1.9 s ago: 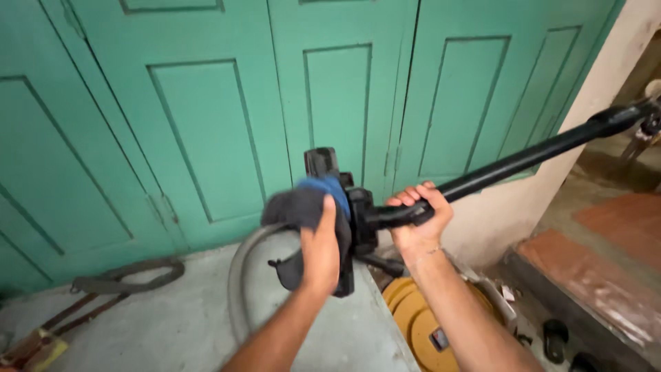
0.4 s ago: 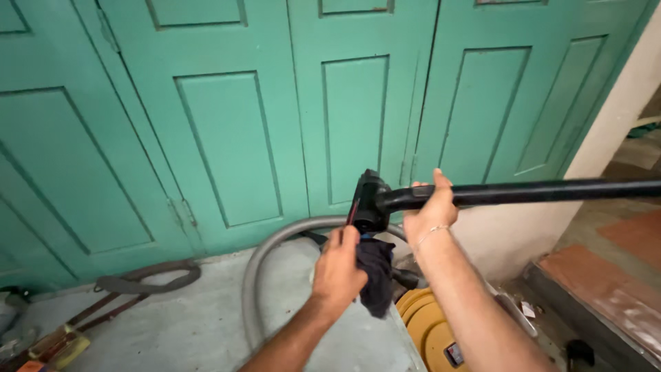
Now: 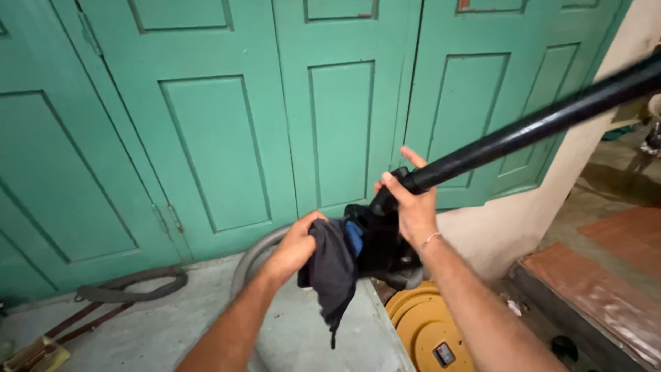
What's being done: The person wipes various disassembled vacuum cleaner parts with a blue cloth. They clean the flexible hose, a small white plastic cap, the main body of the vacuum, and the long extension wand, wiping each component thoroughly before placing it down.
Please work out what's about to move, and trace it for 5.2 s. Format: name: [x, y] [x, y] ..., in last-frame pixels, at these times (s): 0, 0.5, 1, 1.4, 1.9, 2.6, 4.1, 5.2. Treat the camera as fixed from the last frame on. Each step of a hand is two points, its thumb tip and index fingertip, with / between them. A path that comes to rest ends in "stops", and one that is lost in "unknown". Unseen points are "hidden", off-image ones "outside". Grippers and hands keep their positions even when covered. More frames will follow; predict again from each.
black vacuum wand with floor brush: [470, 157] [476, 145] [470, 173] [462, 202] [479, 190] [463, 179] [464, 203] [474, 191]
dark blue cloth: [333, 269] [336, 250] [343, 267] [363, 265] [345, 271] [353, 258] [339, 212] [335, 274]
left hand: [319, 239]/[331, 223] [328, 249]/[327, 222] [333, 279]/[340, 254] [351, 247]/[357, 227] [332, 270]/[346, 246] [337, 258]/[352, 234] [320, 180]/[346, 178] [360, 288]/[358, 259]
right hand: [388, 174]/[406, 149] [397, 172]/[407, 178] [399, 184]/[399, 192] [386, 199]/[382, 208] [402, 187]/[408, 195] [385, 184]/[387, 192] [390, 194]/[384, 197] [400, 181]/[403, 189]

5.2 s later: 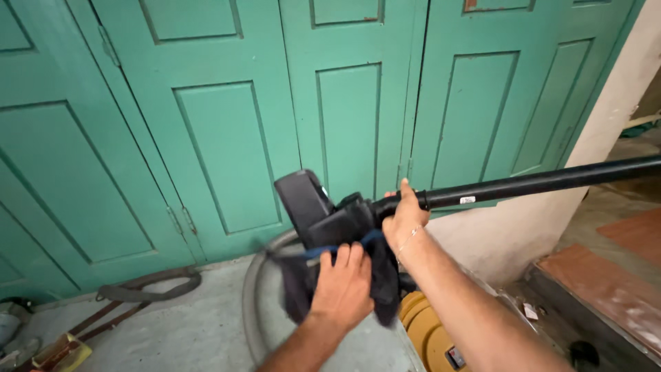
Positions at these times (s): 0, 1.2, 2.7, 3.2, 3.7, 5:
black vacuum wand with floor brush: [480, 191] [474, 196] [487, 189] [489, 186] [481, 198] [468, 161]
dark blue cloth: [341, 274] [340, 296] [324, 262] [329, 263] [342, 244] [352, 269]
left hand: [365, 287]/[363, 259] [337, 273]/[342, 251] [314, 236]/[309, 202] [316, 245]/[318, 215] [334, 237]/[324, 206] [348, 255]/[357, 222]
right hand: [405, 182]/[409, 190] [405, 178]/[397, 188] [415, 168]/[421, 174] [407, 169]/[418, 170] [397, 173]/[419, 162] [380, 170]/[395, 170]

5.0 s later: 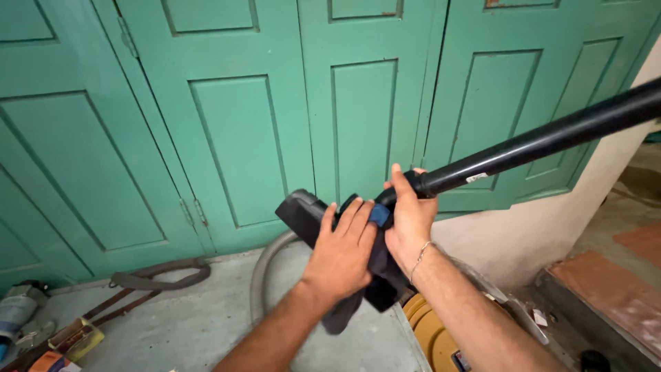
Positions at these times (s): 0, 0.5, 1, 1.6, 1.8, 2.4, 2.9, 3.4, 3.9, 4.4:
black vacuum wand with floor brush: [485, 163] [448, 162] [404, 170] [328, 231] [317, 245] [293, 279] [292, 296] [289, 298] [278, 298] [286, 296]
dark blue cloth: [364, 269] [353, 281] [316, 281] [217, 320] [238, 338] [267, 339] [279, 343] [284, 346] outside [224, 359]
left hand: [359, 254]/[369, 222] [366, 238]/[351, 214] [286, 230]/[288, 225] [209, 275]/[195, 262] [234, 290]/[228, 288] [276, 302]/[272, 293] [285, 319]/[283, 312] [292, 321]/[288, 312] outside/[228, 337] [332, 279]/[330, 294]
right hand: [395, 170]/[409, 171] [365, 187]/[379, 187] [366, 231]/[373, 215] [342, 291]/[338, 276] [338, 300]/[335, 288] [324, 326]/[322, 314] [322, 336]/[319, 315] [316, 338]/[321, 313] [331, 341]/[329, 304] [382, 296]/[387, 292]

